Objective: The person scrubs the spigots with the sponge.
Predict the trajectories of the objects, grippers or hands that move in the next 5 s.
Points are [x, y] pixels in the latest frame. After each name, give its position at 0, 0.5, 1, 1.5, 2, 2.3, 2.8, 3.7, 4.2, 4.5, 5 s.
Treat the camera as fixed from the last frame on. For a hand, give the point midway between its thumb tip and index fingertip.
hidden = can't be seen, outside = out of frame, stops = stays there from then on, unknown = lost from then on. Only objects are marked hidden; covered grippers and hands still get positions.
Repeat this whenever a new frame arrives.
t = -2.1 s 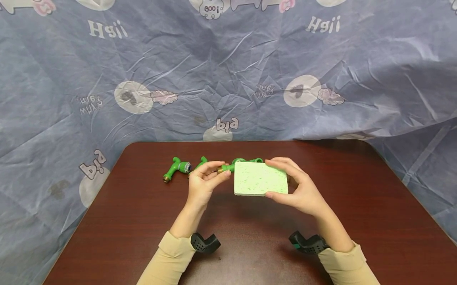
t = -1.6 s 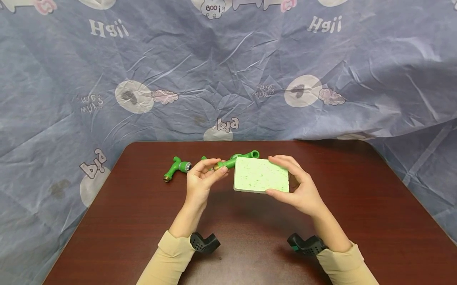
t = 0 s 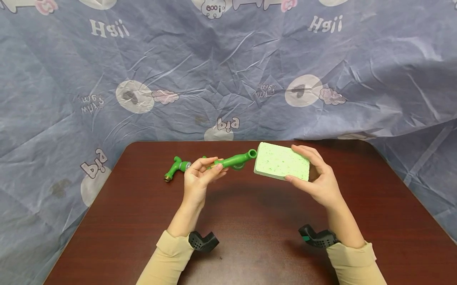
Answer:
light green sponge: [281, 162] [282, 161] [279, 168] [264, 183] [262, 182] [262, 182] [260, 184] [265, 184] [267, 184] [267, 184] [273, 176]
green spigot: [236, 160] [239, 162] [237, 161] [244, 163] [241, 162] [241, 163] [245, 164] [247, 165] [248, 164] [248, 164] [242, 165]
left hand: [225, 163] [225, 164] [223, 162] [230, 165] [229, 164] [228, 165] [231, 166] [235, 167] [236, 168] [236, 168] [231, 164]
right hand: [295, 164] [294, 163] [292, 169] [277, 182] [275, 182] [274, 183] [272, 185] [277, 183] [279, 182] [279, 182] [286, 178]

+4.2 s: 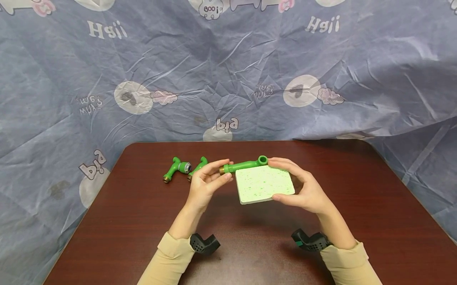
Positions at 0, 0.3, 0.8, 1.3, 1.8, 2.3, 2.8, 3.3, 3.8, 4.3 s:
light green sponge: [265, 184] [265, 184] [271, 176] [262, 182] [264, 181] [262, 181] [258, 180] [271, 174] [277, 178] [280, 179]
green spigot: [246, 165] [246, 165] [240, 166] [242, 163] [241, 163] [231, 169] [229, 169] [238, 166] stops
left hand: [234, 169] [234, 168] [229, 165] [229, 165] [229, 165] [230, 167] [231, 168] [224, 163] stops
right hand: [277, 182] [277, 182] [284, 178] [275, 182] [277, 181] [275, 182] [272, 182] [284, 177] [290, 177] [292, 177]

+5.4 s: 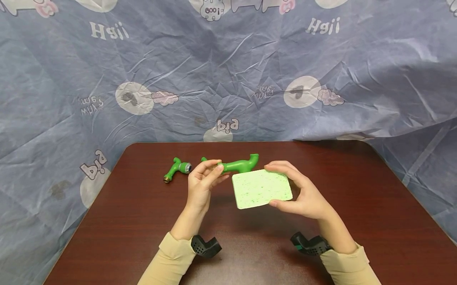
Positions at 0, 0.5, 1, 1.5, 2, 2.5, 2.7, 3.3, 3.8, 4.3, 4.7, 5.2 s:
light green sponge: [262, 188] [260, 184] [264, 179] [263, 178] [263, 176] [264, 175] [264, 175] [266, 177] [269, 174] [280, 169] [284, 167] [284, 171]
green spigot: [242, 166] [244, 165] [232, 170] [233, 171] [233, 170] [233, 171] [232, 171] [234, 174] [237, 171] stops
left hand: [227, 165] [231, 167] [231, 168] [233, 168] [236, 169] [238, 172] [237, 172] [239, 175] [234, 171] [230, 168] [228, 166] [226, 165]
right hand: [276, 186] [273, 183] [277, 179] [276, 179] [276, 177] [276, 176] [276, 176] [278, 176] [283, 175] [293, 170] [296, 169] [297, 171]

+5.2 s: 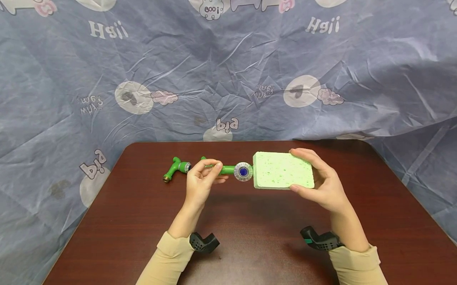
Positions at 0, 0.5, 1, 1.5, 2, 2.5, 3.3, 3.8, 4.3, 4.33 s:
light green sponge: [283, 170] [279, 174] [278, 172] [278, 170] [270, 175] [276, 170] [284, 167] [280, 168] [283, 166] [283, 166]
left hand: [225, 165] [228, 166] [230, 169] [235, 174] [235, 173] [235, 173] [232, 171] stops
right hand: [296, 171] [292, 174] [290, 173] [290, 172] [284, 177] [289, 171] [297, 167] stops

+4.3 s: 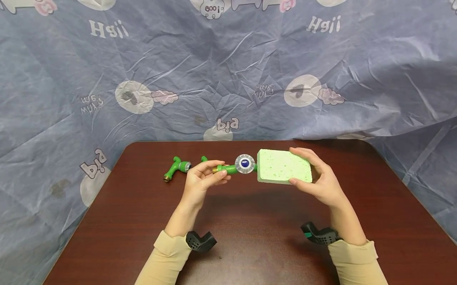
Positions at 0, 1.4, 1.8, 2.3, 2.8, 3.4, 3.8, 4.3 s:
light green sponge: [284, 166] [265, 190] [264, 192] [262, 193] [276, 179] [280, 165] stops
green spigot: [240, 168] [245, 170] [247, 170] [247, 170] [237, 160] [233, 162] [231, 167] [229, 171]
left hand: [229, 169] [236, 171] [237, 172] [237, 172] [231, 168] [228, 170] [229, 176] [227, 178]
right hand: [296, 167] [277, 187] [276, 189] [274, 189] [287, 179] [292, 168] stops

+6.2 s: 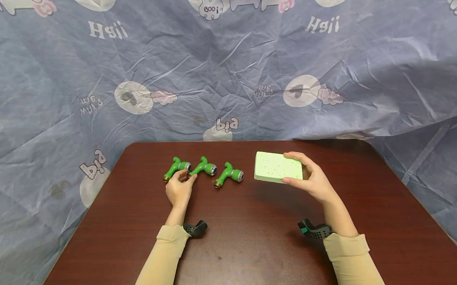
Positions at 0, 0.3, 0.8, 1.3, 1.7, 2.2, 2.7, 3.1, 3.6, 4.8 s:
light green sponge: [278, 167] [278, 168] [278, 168] [278, 168] [277, 169] [270, 172] [265, 174] [259, 181] [260, 180] [277, 178]
green spigot: [203, 167] [203, 167] [203, 167] [209, 164] [222, 162] [231, 164] [235, 168] [236, 165] [230, 172] [237, 165]
left hand: [196, 172] [198, 173] [199, 173] [202, 168] [211, 163] [221, 163] [230, 168] [233, 170] [237, 173] [225, 165]
right hand: [289, 168] [289, 169] [289, 169] [289, 169] [288, 169] [281, 174] [276, 176] [271, 181] [272, 180] [288, 177]

